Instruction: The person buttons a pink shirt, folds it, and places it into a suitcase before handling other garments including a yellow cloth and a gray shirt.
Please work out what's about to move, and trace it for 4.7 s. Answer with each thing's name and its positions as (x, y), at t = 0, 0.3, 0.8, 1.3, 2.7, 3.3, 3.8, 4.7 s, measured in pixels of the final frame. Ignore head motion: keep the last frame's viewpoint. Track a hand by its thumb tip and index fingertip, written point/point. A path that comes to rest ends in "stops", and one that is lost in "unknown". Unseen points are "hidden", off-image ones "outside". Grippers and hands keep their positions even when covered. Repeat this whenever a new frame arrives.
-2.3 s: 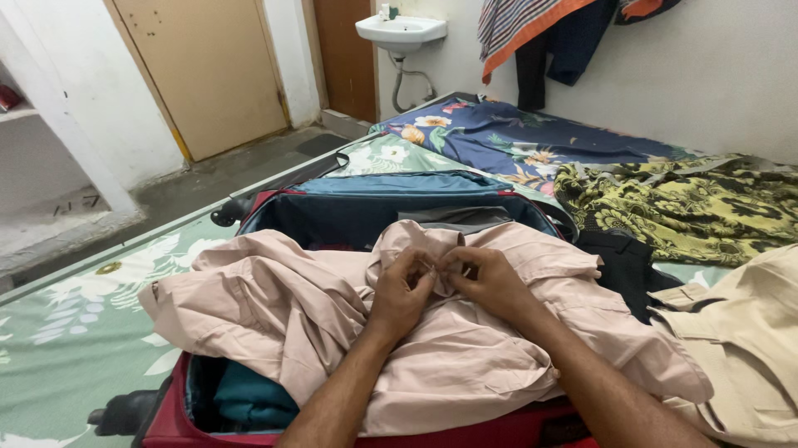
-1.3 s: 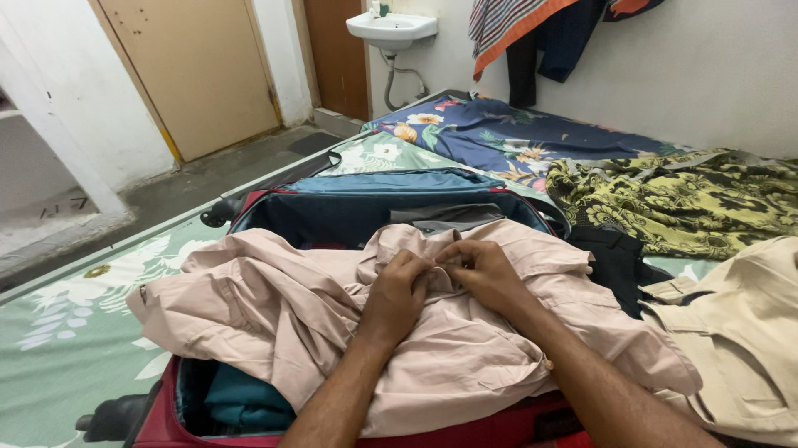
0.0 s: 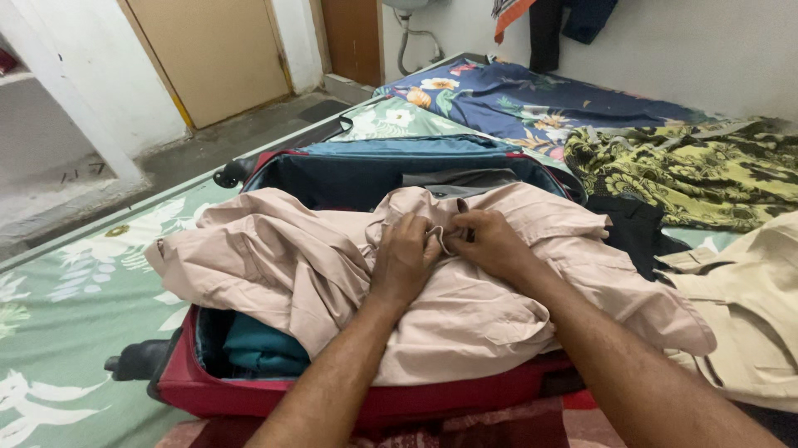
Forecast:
right hand: (449, 240)/(451, 236) (444, 239)/(451, 237) (446, 241)/(448, 237) (456, 216)/(463, 213) (443, 240)/(444, 236) (444, 239)/(437, 226) stops

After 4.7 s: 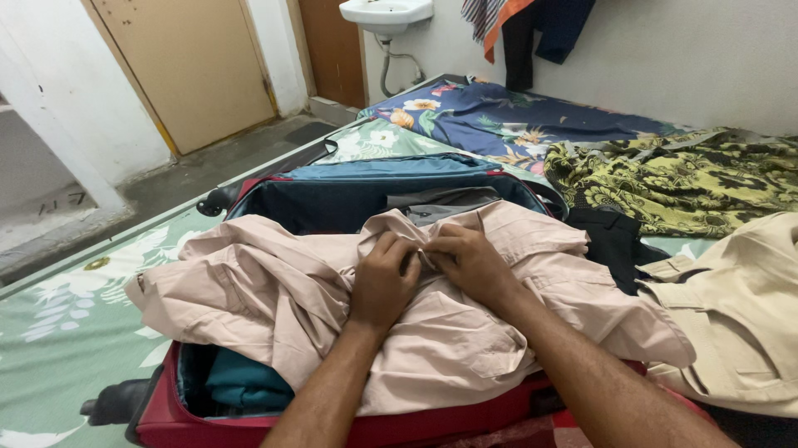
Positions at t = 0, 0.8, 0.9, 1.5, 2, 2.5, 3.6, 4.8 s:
pink button-up shirt: (424, 302) (427, 305) (428, 304) (404, 309) (407, 287) (413, 284) (390, 288) (396, 284)
left hand: (416, 255)/(416, 249) (419, 262)/(426, 248) (414, 258)/(420, 230) (263, 289)/(269, 266) (259, 195)/(267, 193) (296, 235)/(295, 199) (256, 391)/(240, 387) (360, 385)/(357, 383)
right hand: (430, 255)/(425, 248) (442, 239)/(440, 230) (441, 236)/(439, 229) (480, 206)/(482, 195) (532, 172)/(544, 178) (465, 227)/(459, 224) (531, 294)/(510, 274) (609, 272)/(606, 270)

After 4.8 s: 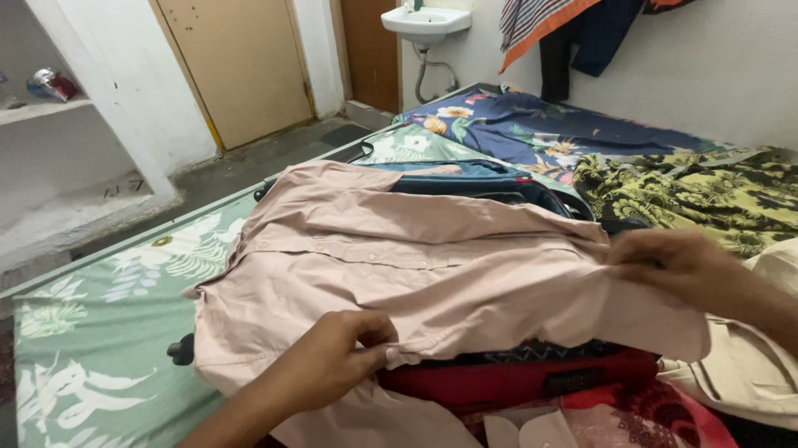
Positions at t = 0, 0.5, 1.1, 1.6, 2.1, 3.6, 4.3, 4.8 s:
pink button-up shirt: (424, 271) (463, 306) (429, 301) (427, 284) (451, 281) (452, 277) stops
left hand: (392, 353)/(389, 352) (511, 440)/(511, 431) (308, 294)/(287, 261) (278, 269)/(274, 240) (326, 278)/(331, 246) (322, 270)/(306, 219) (329, 266)/(329, 269) (328, 255)/(332, 263)
right hand: (620, 272)/(618, 271) (688, 297)/(678, 290) (481, 292)/(467, 273) (457, 292)/(461, 258) (501, 248)/(524, 215) (337, 269)/(340, 265) (340, 262)/(338, 267) (348, 255)/(344, 260)

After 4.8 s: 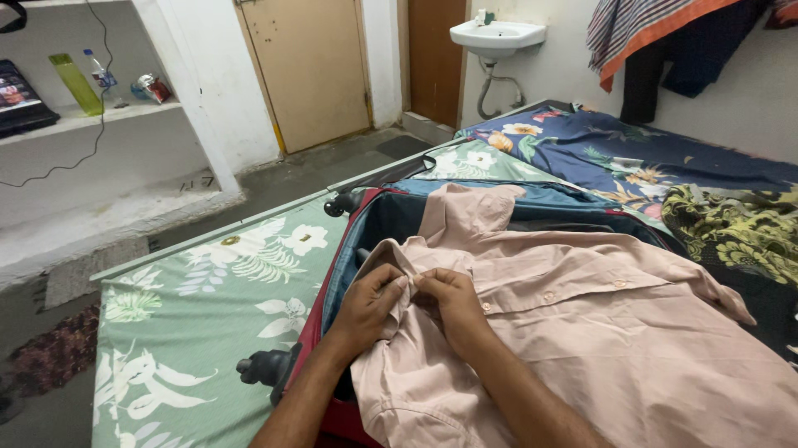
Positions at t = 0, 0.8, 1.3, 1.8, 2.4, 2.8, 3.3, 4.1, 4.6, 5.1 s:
left hand: (403, 281)/(404, 289) (398, 282)/(406, 290) (409, 284)/(405, 299) (411, 289)/(410, 298) (408, 285)/(412, 290) (411, 287)/(400, 293) (391, 287)/(397, 277) (444, 297)/(436, 284) (456, 297)/(432, 299) (453, 305)/(449, 307)
right hand: (420, 281)/(415, 287) (418, 284)/(415, 283) (416, 284)/(412, 288) (422, 284)/(415, 293) (444, 279)/(440, 285) (440, 270)/(434, 278) (425, 305)/(425, 290) (450, 284)/(448, 291) (448, 295)/(446, 298) (455, 289)/(455, 291)

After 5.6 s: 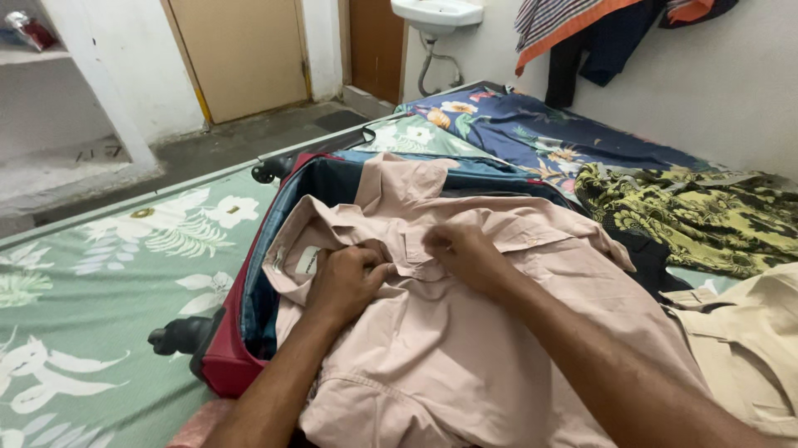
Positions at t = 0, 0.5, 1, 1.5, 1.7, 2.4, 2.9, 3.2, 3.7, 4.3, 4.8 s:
pink button-up shirt: (461, 299) (458, 321) (453, 310) (451, 312) (452, 315) (459, 312) (464, 306) (480, 309) stops
left hand: (392, 269)/(383, 268) (382, 282)/(392, 266) (429, 271)/(408, 274) (418, 276)/(416, 269) (418, 279)/(418, 273) (420, 284)/(420, 283) (441, 283)/(436, 265) (465, 276)/(463, 268) (483, 279)/(461, 274) (483, 278)/(478, 276) (486, 281)/(488, 276)
right hand: (431, 248)/(427, 245) (421, 281)/(415, 275) (428, 269)/(427, 269) (429, 272)/(425, 270) (429, 274)/(427, 273) (458, 240)/(453, 239) (479, 279)/(479, 275) (480, 281)/(478, 270) (481, 271)/(479, 272) (482, 263)/(483, 271) (473, 264)/(479, 267)

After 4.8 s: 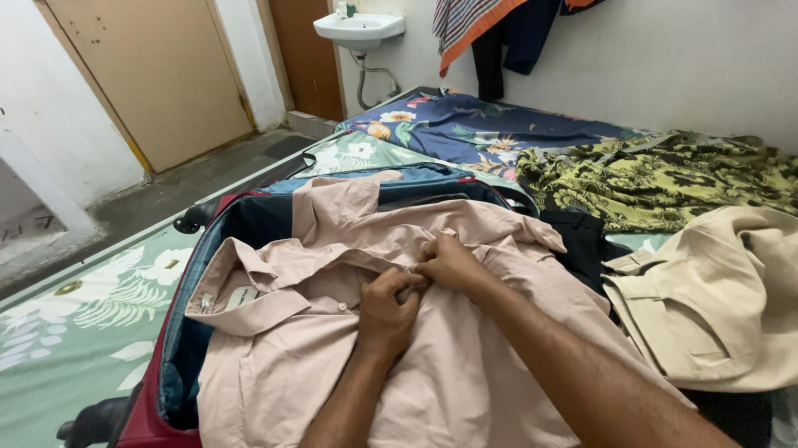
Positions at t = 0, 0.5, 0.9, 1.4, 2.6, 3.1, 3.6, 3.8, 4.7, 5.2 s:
pink button-up shirt: (430, 311) (413, 317) (416, 321) (423, 325) (418, 331) (424, 329) (428, 329) (427, 333) (442, 324) (446, 332)
left hand: (422, 287)/(423, 280) (372, 333)/(370, 321) (385, 346)/(392, 332) (438, 289)/(422, 306) (428, 302)/(426, 317) (428, 307)/(431, 316) (427, 306)/(427, 316) (432, 308)/(429, 313) (482, 259)/(470, 276) (479, 275)/(473, 275)
right hand: (417, 269)/(423, 271) (456, 282)/(449, 265) (448, 296)/(448, 290) (436, 280)/(433, 286) (430, 289)/(428, 287) (421, 291)/(427, 290) (423, 254)/(422, 250) (451, 247)/(451, 245) (485, 258)/(486, 253) (476, 260)/(474, 255)

